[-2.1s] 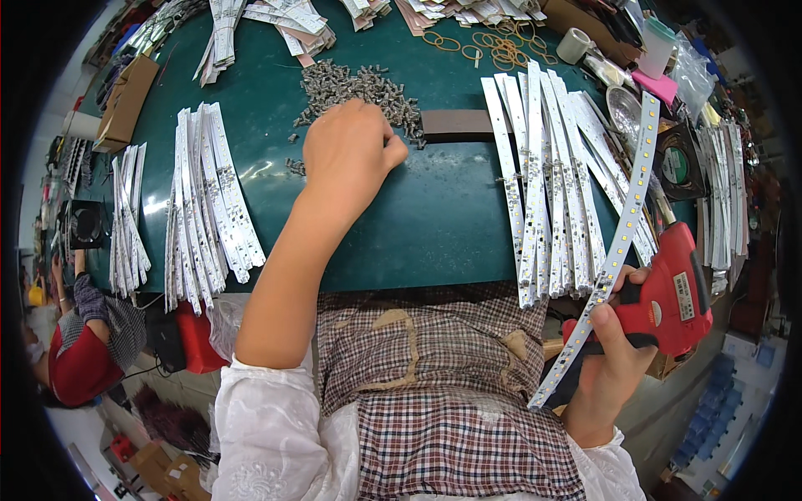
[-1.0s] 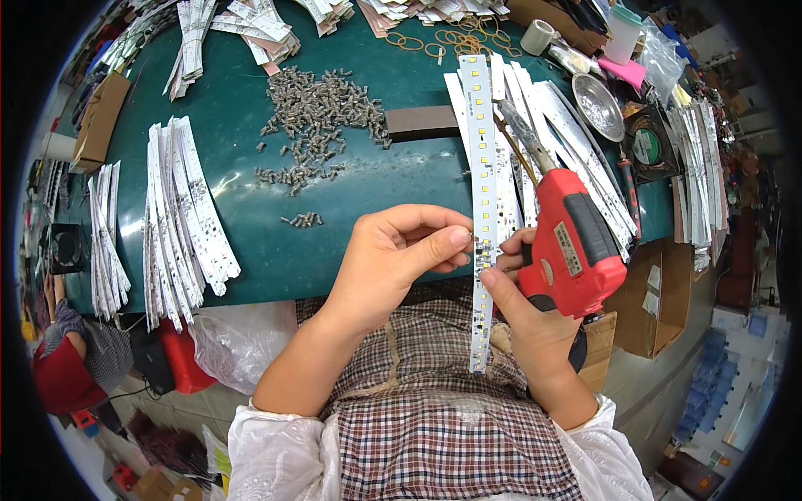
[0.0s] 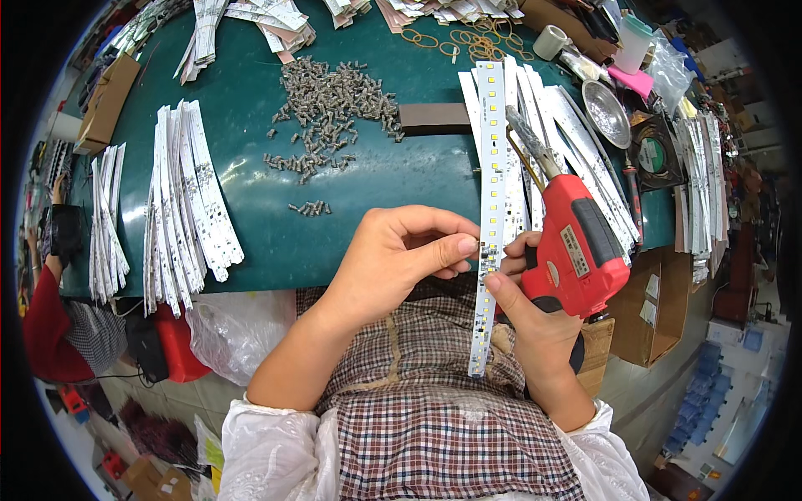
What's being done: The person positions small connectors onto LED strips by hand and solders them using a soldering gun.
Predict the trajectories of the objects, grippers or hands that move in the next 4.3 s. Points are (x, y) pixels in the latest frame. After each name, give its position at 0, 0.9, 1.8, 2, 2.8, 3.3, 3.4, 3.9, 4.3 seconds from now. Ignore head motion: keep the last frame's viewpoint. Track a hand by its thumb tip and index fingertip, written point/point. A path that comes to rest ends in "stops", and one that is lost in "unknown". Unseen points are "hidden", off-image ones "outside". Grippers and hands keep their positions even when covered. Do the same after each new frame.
red soldering gun: (574, 247) (569, 255) (571, 251) (573, 254) (571, 256) (601, 284) (594, 289) (544, 281) (545, 277)
white LED strip: (491, 217) (498, 218) (499, 218) (497, 221) (488, 221) (453, 181) stops
left hand: (470, 241)/(474, 234) (476, 239)/(474, 236) (476, 241)/(478, 235) (477, 243)/(472, 236) (477, 241)/(474, 235) (438, 170)/(429, 164) (428, 164)/(423, 153) (434, 173)/(442, 156) (436, 170)/(444, 156)
right hand: (493, 274)/(521, 242) (482, 287)/(515, 243) (485, 284)/(517, 242) (484, 287)/(516, 244) (486, 279)/(517, 245) (547, 292)/(564, 263) (538, 303)/(552, 273) (500, 304)/(504, 290) (499, 297)/(506, 291)

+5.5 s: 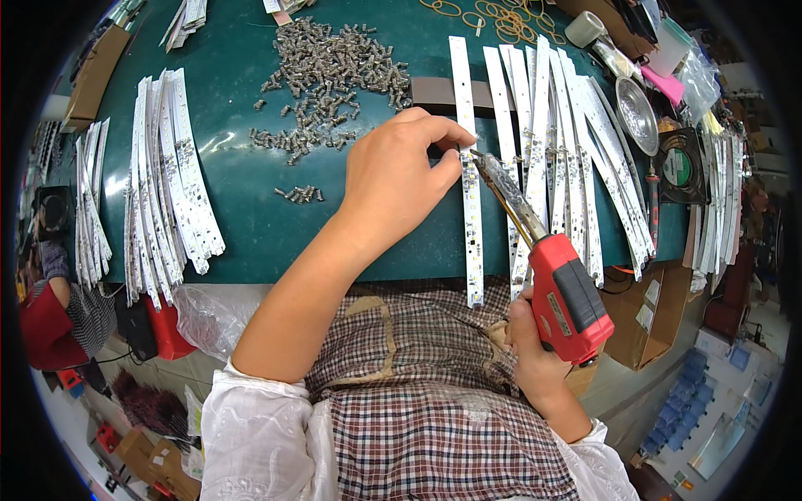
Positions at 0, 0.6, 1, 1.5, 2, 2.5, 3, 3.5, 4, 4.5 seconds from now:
red soldering gun: (564, 292) (559, 289) (594, 301) (664, 204) (639, 164) (658, 179) (740, 315) (717, 336) (708, 341) (643, 276)
white LED strip: (470, 173) (470, 173) (470, 173) (470, 173) (474, 166) (487, 167) stops
white LED strip: hidden hidden hidden hidden hidden hidden (729, 260) (698, 284) (679, 284) (553, 213)
left hand: (450, 153)/(462, 140) (451, 155)/(460, 146) (456, 154)/(466, 139) (446, 168)/(455, 143) (463, 184)/(468, 134) (412, 123)/(407, 120) (387, 112)/(381, 104) (395, 121)/(390, 104) (381, 120)/(377, 106) (513, 233)/(513, 216)
right hand: (512, 306)/(521, 294) (508, 305)/(516, 296) (539, 307)/(545, 304) (643, 224)/(670, 205) (633, 194)/(655, 177) (657, 213)/(674, 191) (714, 275)/(730, 277) (684, 310)/(706, 300) (657, 319)/(689, 301) (547, 286)/(587, 249)

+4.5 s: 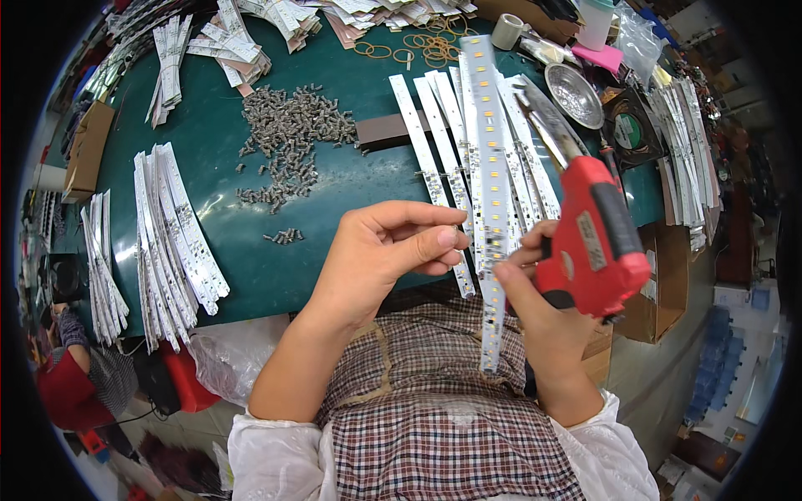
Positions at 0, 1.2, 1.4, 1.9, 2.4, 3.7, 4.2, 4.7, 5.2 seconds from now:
red soldering gun: (591, 238) (570, 238) (569, 247) (552, 252) (560, 277) (510, 272) (658, 234) (576, 140) (635, 151)
white LED strip: (494, 207) (470, 224) (466, 227) (449, 227) (400, 192) stops
left hand: (452, 231)/(455, 218) (453, 241)/(456, 228) (455, 241)/(454, 233) (446, 232)/(445, 230) (390, 183)/(380, 172) (385, 185)/(390, 170) (390, 194)/(389, 170) (363, 180)/(358, 158) (364, 157)/(355, 155)
right hand: (499, 270)/(530, 230) (488, 275)/(515, 242) (479, 280)/(512, 241) (469, 286)/(497, 249) (503, 302)/(515, 268) (467, 300)/(472, 290) (612, 232)/(618, 228) (585, 169)/(597, 145) (626, 174)/(643, 155)

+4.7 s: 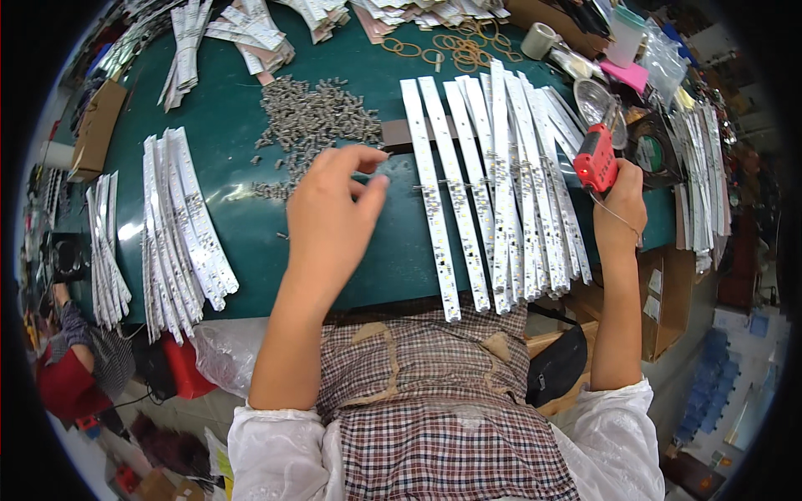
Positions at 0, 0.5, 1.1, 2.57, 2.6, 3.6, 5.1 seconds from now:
red soldering gun: (597, 157) (654, 173) (735, 309) (584, 252) (584, 251) (555, 277) (516, 293)
white LED strip: hidden (627, 145) (703, 267) (481, 232) (481, 232) (461, 240) (404, 210)
left hand: (382, 183)/(378, 160) (383, 158)/(374, 155) (377, 159)/(367, 158) (460, 253)/(446, 226) (460, 253)/(446, 226) (452, 252)/(449, 233) (383, 196)/(395, 178)
right hand: (602, 186)/(617, 163) (642, 195)/(662, 178) (702, 277)/(721, 265) (492, 287)/(527, 247) (493, 287)/(527, 247) (466, 297)/(498, 262) (470, 323)/(472, 318)

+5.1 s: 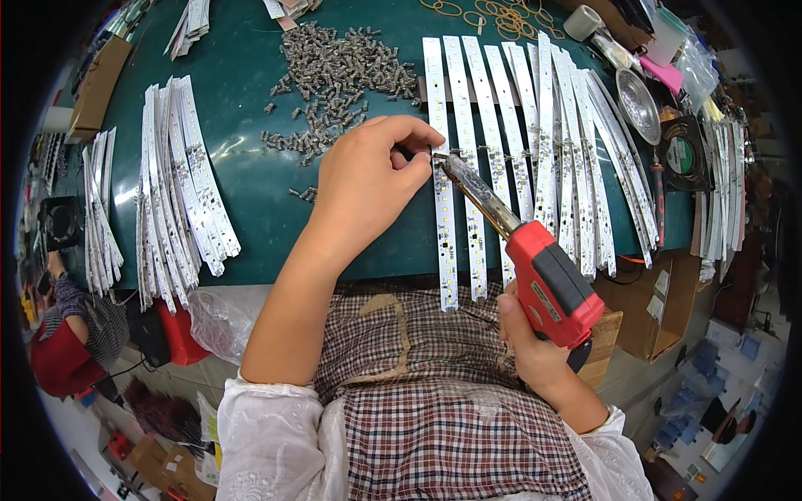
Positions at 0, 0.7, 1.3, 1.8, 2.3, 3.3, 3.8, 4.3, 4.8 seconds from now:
red soldering gun: (549, 278) (543, 279) (622, 314) (653, 172) (649, 151) (755, 259) (761, 372) (752, 355) (636, 243)
white LED strip: (444, 178) (444, 178) (444, 178) (444, 178) (449, 171) (480, 164) stops
white LED strip: hidden hidden hidden hidden hidden (742, 203) (770, 309) (735, 293) (521, 186)
left hand: (417, 156)/(431, 139) (424, 156)/(433, 143) (421, 158)/(433, 139) (415, 164)/(424, 143) (434, 185)/(432, 137) (456, 161)/(447, 133) (405, 113)/(399, 105) (388, 96)/(380, 86) (468, 172)/(477, 154)
right hand: (498, 305)/(500, 300) (493, 305)/(499, 293) (563, 314)/(568, 313) (643, 199)/(671, 179) (647, 181)/(670, 164) (732, 222)/(744, 223) (745, 333)/(765, 332) (715, 354)/(743, 325) (538, 269)/(581, 226)

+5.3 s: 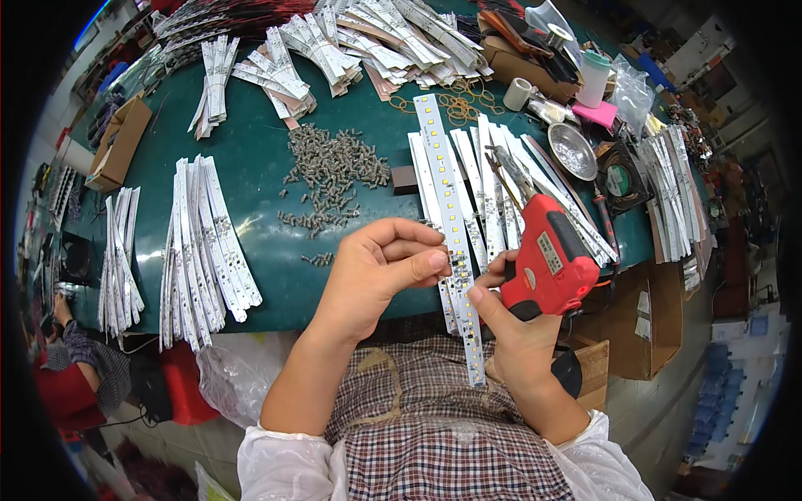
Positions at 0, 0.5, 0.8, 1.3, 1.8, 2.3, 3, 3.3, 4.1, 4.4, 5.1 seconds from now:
red soldering gun: (551, 257) (546, 261) (546, 265) (524, 272) (564, 293) (531, 320) (547, 309) (552, 309) (574, 280) (580, 281) (556, 276)
white LED strip: (456, 240) (457, 243) (454, 245) (439, 249) (413, 241) (415, 241) (416, 242) (416, 243) (500, 252) (509, 250) (483, 251)
left hand: (440, 254)/(436, 238) (444, 259)/(438, 243) (442, 260)/(438, 243) (432, 257)/(430, 247) (403, 229)/(399, 221) (400, 239)/(405, 219) (400, 242)/(406, 217) (402, 224)/(396, 211) (424, 227)/(424, 212) (392, 243)/(402, 233) (452, 260)/(447, 247)
right hand: (478, 291)/(504, 257) (477, 296)/(501, 265) (475, 293)/(501, 265) (462, 298)/(483, 269) (498, 318)/(517, 285) (486, 343)/(488, 342) (498, 329)/(505, 309) (501, 326)/(508, 309) (495, 302)/(527, 275) (501, 301)/(536, 271) (482, 304)/(511, 269)

